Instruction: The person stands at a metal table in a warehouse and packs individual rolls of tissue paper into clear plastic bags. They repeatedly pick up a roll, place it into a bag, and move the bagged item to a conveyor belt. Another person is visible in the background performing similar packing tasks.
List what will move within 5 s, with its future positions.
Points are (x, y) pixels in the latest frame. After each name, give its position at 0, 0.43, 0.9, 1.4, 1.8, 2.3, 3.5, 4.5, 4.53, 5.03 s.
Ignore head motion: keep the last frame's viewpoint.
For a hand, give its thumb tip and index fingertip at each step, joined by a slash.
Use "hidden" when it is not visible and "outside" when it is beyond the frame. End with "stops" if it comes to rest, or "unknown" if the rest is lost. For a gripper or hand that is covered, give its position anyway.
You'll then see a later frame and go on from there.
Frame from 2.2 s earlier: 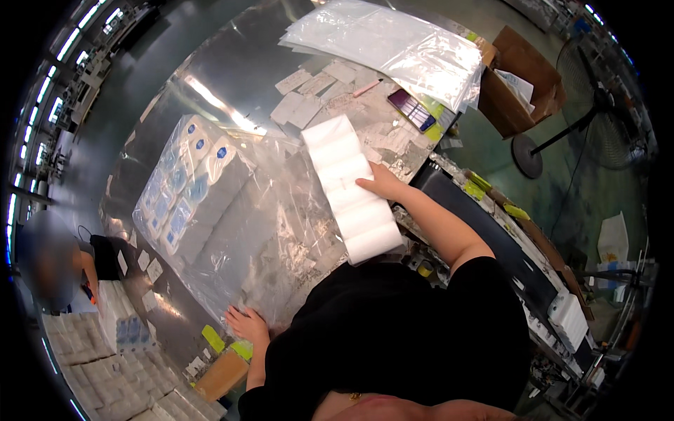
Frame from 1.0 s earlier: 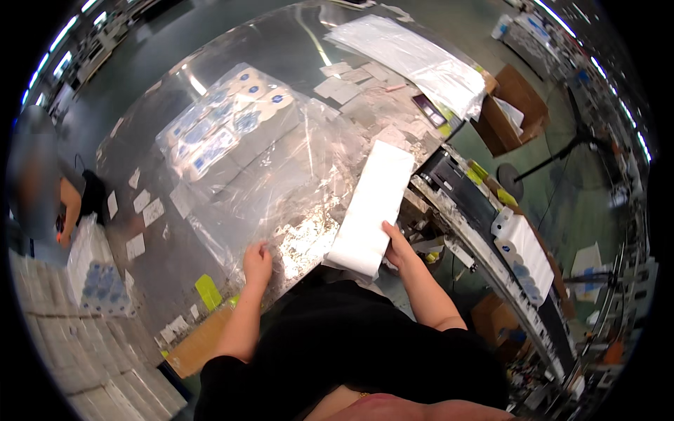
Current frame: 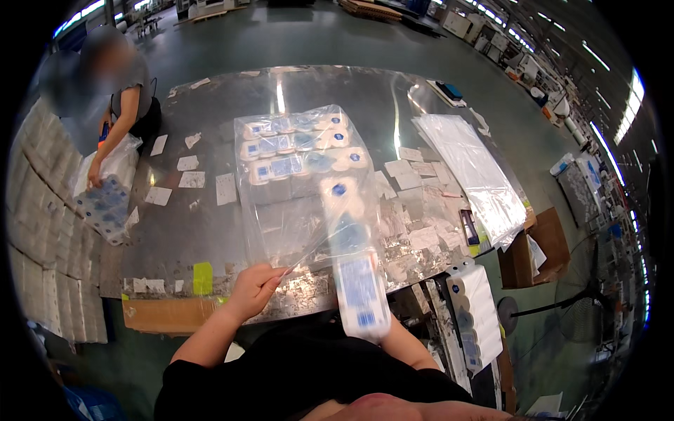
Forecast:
wrapped tissue roll pack: (353, 256) (311, 185) stops
wrapped tissue roll pack: (473, 316) (473, 316) (459, 243) (442, 223) (429, 242) (410, 273) (355, 278) (319, 210) stops
large clear plastic bag: (305, 184) (314, 189) (321, 201) (312, 199) (310, 195) (306, 194) (319, 184) (309, 196) (308, 196) (313, 190)
left hand: (279, 279)/(289, 270) (293, 280)/(298, 278) (292, 276)/(292, 278) (288, 269)/(288, 272) (287, 269)/(288, 272) (295, 267)/(296, 269) (306, 255)/(312, 259) (292, 290)/(292, 290) (294, 291)/(294, 290) (308, 200)/(302, 177)
right hand: (360, 273)/(338, 267) (338, 271)/(338, 252) (471, 288)/(474, 285) (431, 267)/(437, 267) (391, 295)/(390, 297) (398, 290)/(398, 282) (368, 282)/(352, 281) (409, 245)/(398, 237) (419, 248)/(406, 240) (356, 267)/(351, 272)

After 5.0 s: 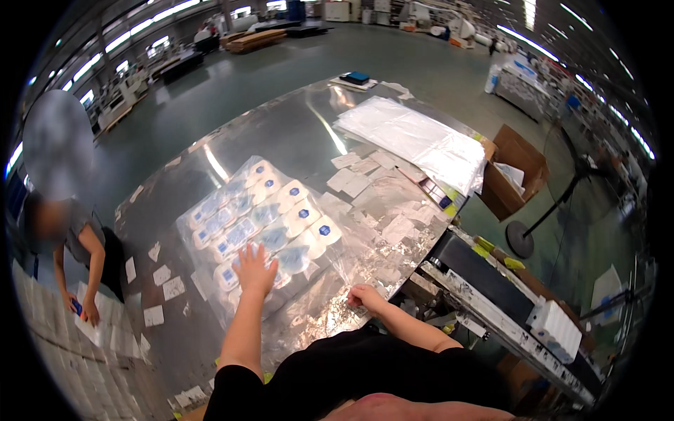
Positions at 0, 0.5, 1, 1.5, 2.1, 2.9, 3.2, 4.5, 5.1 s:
wrapped tissue roll pack: (555, 330) (555, 330) (555, 330) (492, 259) (447, 222) (428, 223) (422, 243) (332, 327) (255, 201)
large clear plastic bag: (276, 244) (271, 250) (273, 250) (270, 248) (270, 248) (270, 248) (270, 248) (251, 237) (236, 247)
right hand: (351, 289)/(348, 297) (359, 289)/(356, 294) (360, 289)/(356, 296) (500, 266)/(502, 261) (465, 262)/(467, 257) (411, 282)/(415, 286) (404, 314)/(408, 317) (382, 307)/(366, 311) (290, 242)/(284, 237)

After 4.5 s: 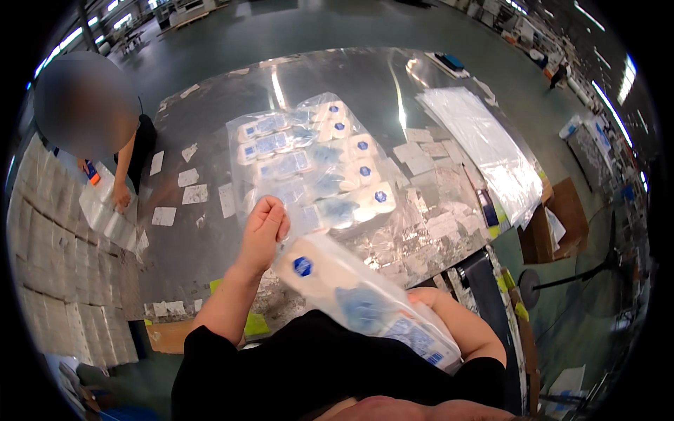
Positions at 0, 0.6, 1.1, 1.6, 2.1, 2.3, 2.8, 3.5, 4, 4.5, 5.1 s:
wrapped tissue roll pack: (366, 305) (329, 138) (283, 120) (289, 105) stops
wrapped tissue roll pack: hidden hidden hidden hidden (514, 353) (514, 353) (514, 353) (491, 268) (465, 219) (426, 267) (451, 276)
large clear plastic bag: (312, 174) (292, 178) (300, 177) (320, 177) stops
left hand: (282, 209)/(283, 218) (324, 290)/(321, 292) (356, 283)/(351, 293) (339, 256)/(335, 259) (328, 219)/(323, 222) (325, 212)/(321, 214) (314, 208)/(310, 209) (316, 210)/(311, 212) (313, 209)/(308, 212) (318, 211)/(313, 212) (321, 222)/(315, 217)
right hand: (404, 296)/(385, 293) (341, 193)/(336, 185) (291, 155)/(292, 143) (406, 204)/(420, 183) (418, 263)/(430, 245) (390, 283)/(393, 267) (384, 281)/(388, 265) (504, 308)/(506, 309) (458, 267)/(466, 263) (413, 305)/(410, 304) (449, 299)/(433, 285)

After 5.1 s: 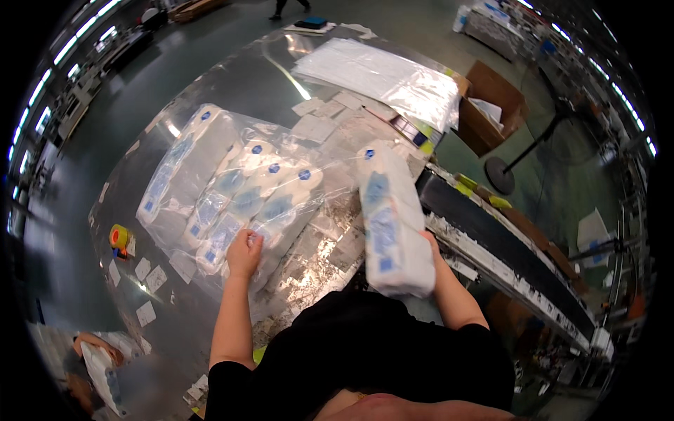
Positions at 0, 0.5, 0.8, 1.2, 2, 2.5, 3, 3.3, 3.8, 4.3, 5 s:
wrapped tissue roll pack: (392, 221) (327, 289) (296, 211) (185, 162) stops
large clear plastic bag: (240, 197) (212, 198) (196, 213) (211, 218) (220, 195) (230, 192) (228, 186) (228, 187) (227, 187) (231, 184) (225, 193)
left hand: (259, 238)/(253, 237) (237, 228)/(244, 227) (256, 268)/(260, 259) (307, 283)/(312, 278) (282, 242)/(286, 238) (251, 232)/(250, 229) (246, 230)/(244, 227) stops
right hand: (415, 237)/(394, 232) (357, 249)/(339, 248) (306, 237)/(295, 230) (245, 235)/(246, 217) (236, 172)/(235, 153) (358, 187)/(363, 167) (349, 245)/(344, 229) stops

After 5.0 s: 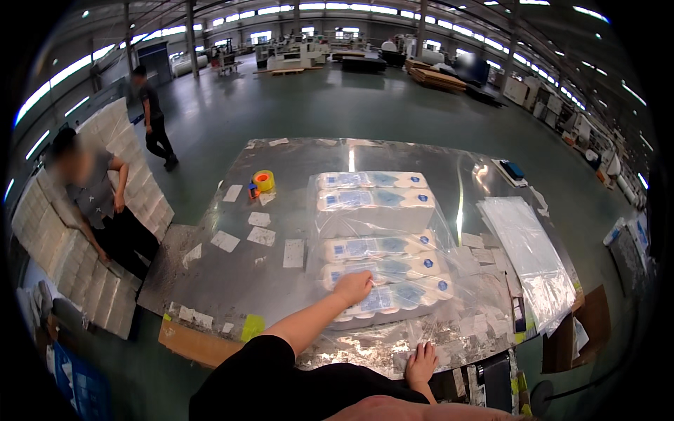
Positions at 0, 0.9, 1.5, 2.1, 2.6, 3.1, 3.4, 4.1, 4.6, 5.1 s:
wrapped tissue roll pack: hidden hidden hidden (493, 324) (478, 311) (468, 319) (443, 352) (466, 360) (399, 353) (384, 222)
left hand: (370, 282)/(369, 280) (370, 282)/(370, 279) (368, 282)/(368, 279) (366, 281)/(365, 278) (363, 279)/(362, 276) (363, 279)/(362, 276) (362, 280)/(362, 277) (368, 286)/(366, 284) (367, 289)/(367, 285) (400, 312)/(400, 308)
right hand: (412, 357)/(420, 346) (411, 358)/(420, 346) (410, 357)/(419, 346) (502, 370)/(512, 371) (479, 357)/(480, 357) (442, 366)/(445, 365) (435, 387)/(432, 384) (472, 389)/(458, 373) (420, 351)/(410, 336) (383, 269)/(383, 255)

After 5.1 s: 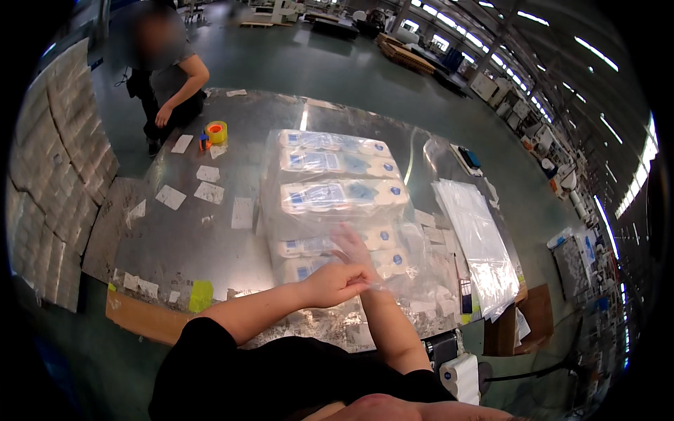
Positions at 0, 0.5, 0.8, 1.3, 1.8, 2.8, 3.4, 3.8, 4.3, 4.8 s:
left hand: (364, 288)/(364, 284) (322, 231)/(322, 227) (319, 232)/(319, 226) (315, 231)/(315, 225) stops
right hand: (341, 239)/(341, 224) (348, 300)/(350, 281) (361, 329)/(369, 315) (360, 330)/(369, 318) (361, 329)/(368, 317) (390, 319)/(398, 314) (369, 326)/(379, 316) stops

